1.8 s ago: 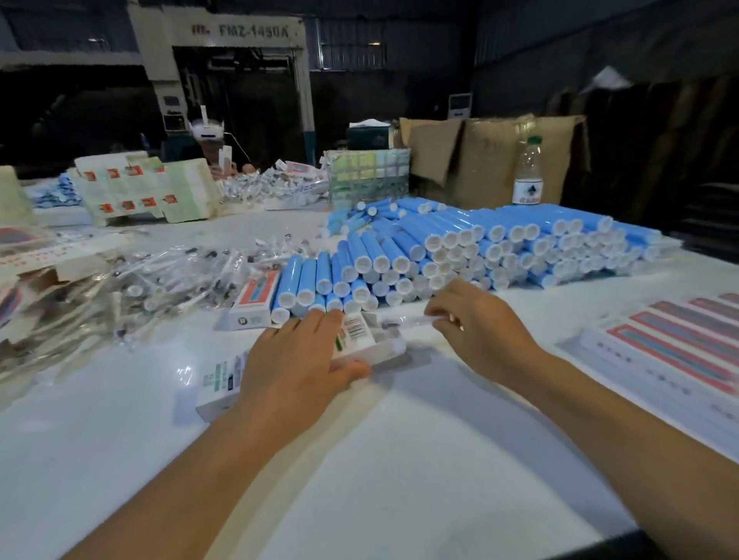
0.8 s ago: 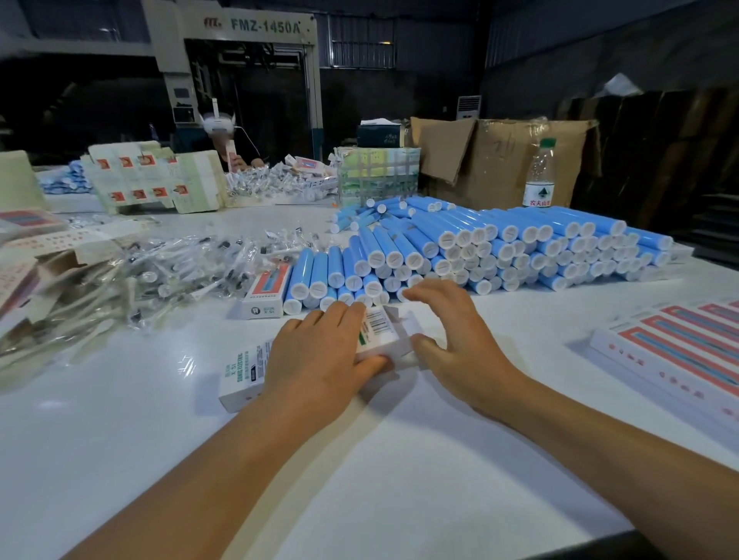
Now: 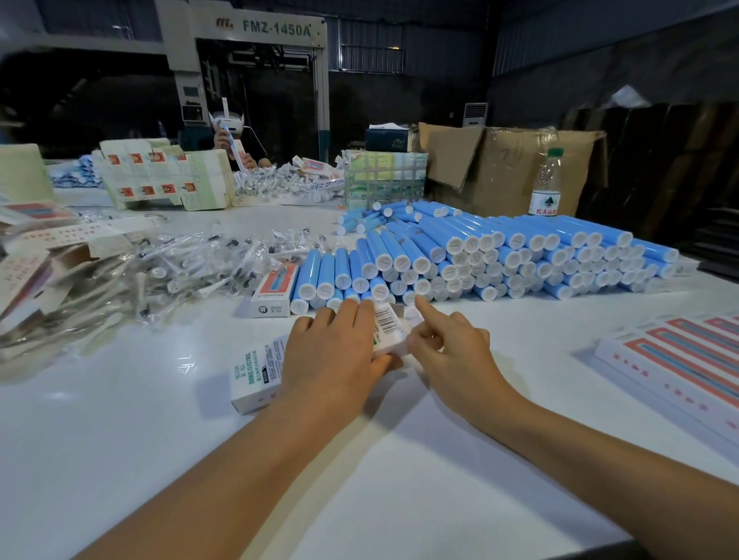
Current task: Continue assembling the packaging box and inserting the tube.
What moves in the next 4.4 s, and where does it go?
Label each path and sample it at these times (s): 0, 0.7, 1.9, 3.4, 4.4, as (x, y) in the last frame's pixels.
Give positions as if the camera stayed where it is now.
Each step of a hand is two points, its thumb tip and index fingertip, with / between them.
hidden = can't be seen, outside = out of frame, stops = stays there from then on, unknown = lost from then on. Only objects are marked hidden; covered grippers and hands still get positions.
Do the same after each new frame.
white printed packaging box: (321, 357) (324, 358) (323, 356) (309, 352) (365, 291)
left hand: (400, 338)/(369, 284) (405, 336)/(368, 283) (400, 370)/(362, 316) (400, 331)/(359, 286) (310, 273)/(349, 296)
right hand: (412, 329)/(402, 293) (405, 316)/(425, 291) (399, 336)/(372, 331) (393, 319)/(380, 319) (376, 319)/(370, 260)

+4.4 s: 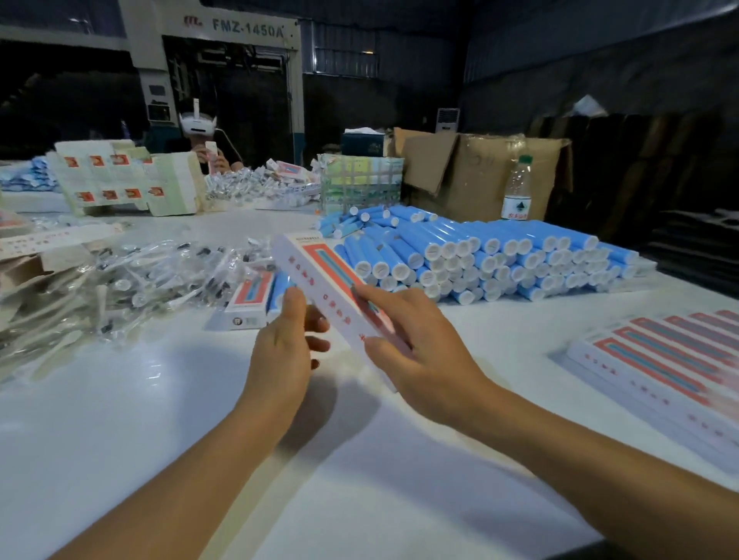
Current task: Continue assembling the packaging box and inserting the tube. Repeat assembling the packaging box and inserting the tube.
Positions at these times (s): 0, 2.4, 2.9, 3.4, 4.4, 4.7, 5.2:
white printed packaging box: (344, 303) hidden hidden hidden (655, 363) stops
white printed packaging box: hidden hidden hidden (249, 311) (306, 367) (312, 375) (316, 368)

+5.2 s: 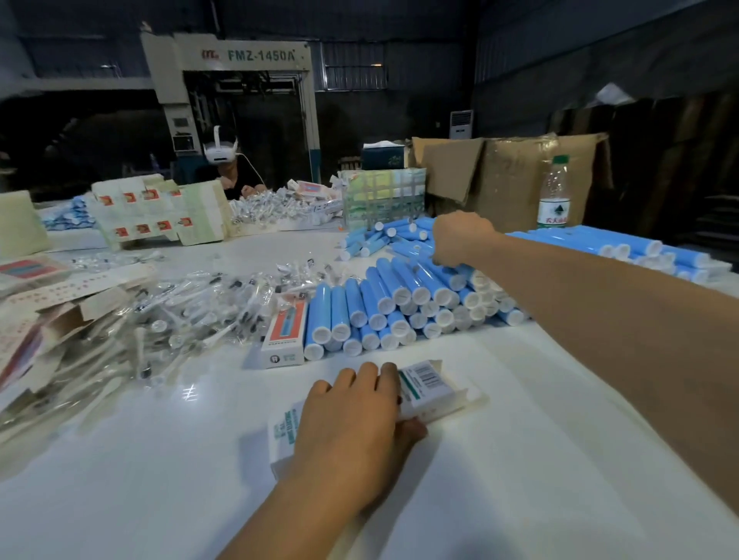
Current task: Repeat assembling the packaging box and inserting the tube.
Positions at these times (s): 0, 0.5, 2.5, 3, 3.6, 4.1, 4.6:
white printed packaging box: (364, 413) (356, 399) (354, 415) (376, 401) (361, 387) (367, 398) (373, 405)
blue tube with white cap: hidden (472, 318) (354, 415) hidden hidden hidden hidden
clear-wrapped brush head: hidden hidden (387, 278) (461, 338) hidden hidden hidden
left hand: (433, 408)/(400, 358) (423, 385)/(380, 324) (396, 407)/(366, 362) (442, 388)/(402, 326) (417, 370)/(372, 319) (440, 385)/(395, 324) (452, 395)/(403, 333)
right hand: (441, 248)/(451, 249) (486, 305)/(511, 267) (398, 244)/(388, 231) (474, 319)/(475, 309) (459, 336)/(453, 349) (449, 351)/(444, 313) (455, 349)/(437, 369)

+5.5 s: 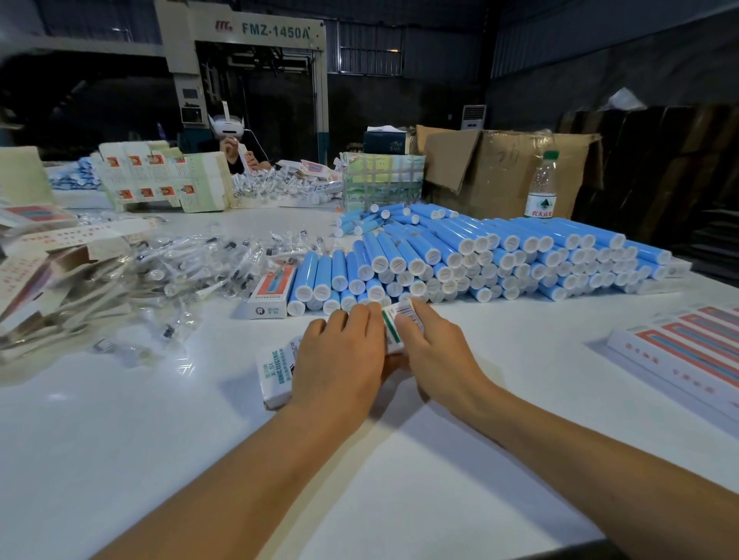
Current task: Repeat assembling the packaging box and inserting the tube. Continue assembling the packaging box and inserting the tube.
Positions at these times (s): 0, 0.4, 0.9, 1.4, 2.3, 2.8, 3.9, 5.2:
white printed packaging box: (341, 350) (337, 344) (342, 346) (335, 346) (340, 286) (331, 325) (701, 365) hidden
left hand: (402, 344)/(372, 293) (397, 337)/(365, 283) (386, 365)/(356, 311) (395, 334)/(364, 276) (380, 273)/(352, 270) (301, 286)/(334, 297) (349, 346)/(358, 352) unknown
right hand: (400, 310)/(393, 329) (410, 302)/(387, 309) (419, 314)/(391, 306) (407, 310)/(409, 311) (434, 290)/(414, 278) (344, 362)/(347, 297) (684, 399)/(666, 355) unknown

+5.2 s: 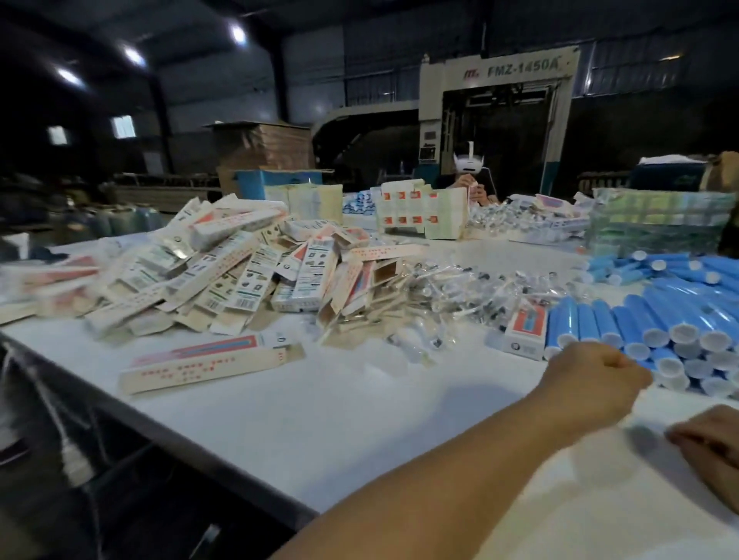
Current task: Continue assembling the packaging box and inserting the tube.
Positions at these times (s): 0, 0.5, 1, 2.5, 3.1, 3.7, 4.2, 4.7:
white printed packaging box: (210, 363) hidden hidden (611, 433) (616, 435) (619, 436) (596, 405) (602, 406)

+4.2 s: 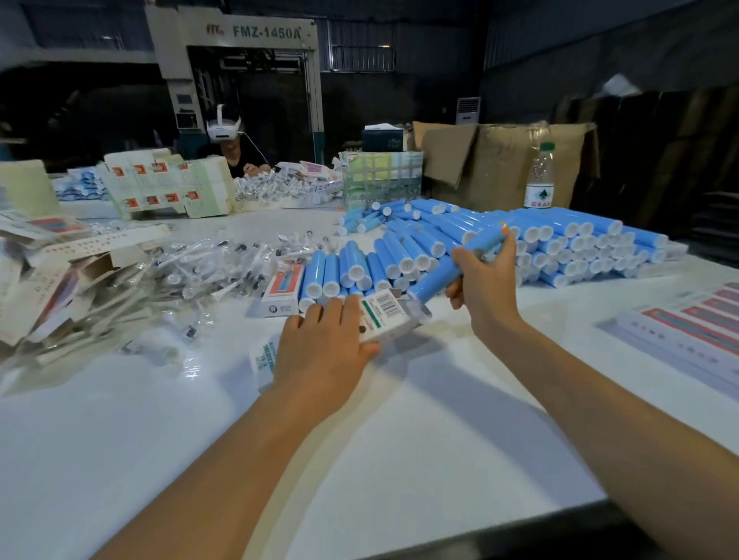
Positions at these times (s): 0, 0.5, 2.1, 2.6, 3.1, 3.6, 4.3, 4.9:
blue tube with white cap: (457, 264) (439, 275) hidden hidden hidden hidden hidden hidden
clear-wrapped brush head: hidden hidden hidden (454, 285) (419, 303) hidden hidden hidden
right hand: (453, 251)/(498, 225) (445, 251)/(492, 216) (165, 332)/(116, 272) (454, 276)/(474, 256) (413, 283)/(419, 289) (412, 293)/(406, 310) (399, 305)/(390, 305) (394, 301)/(426, 259)

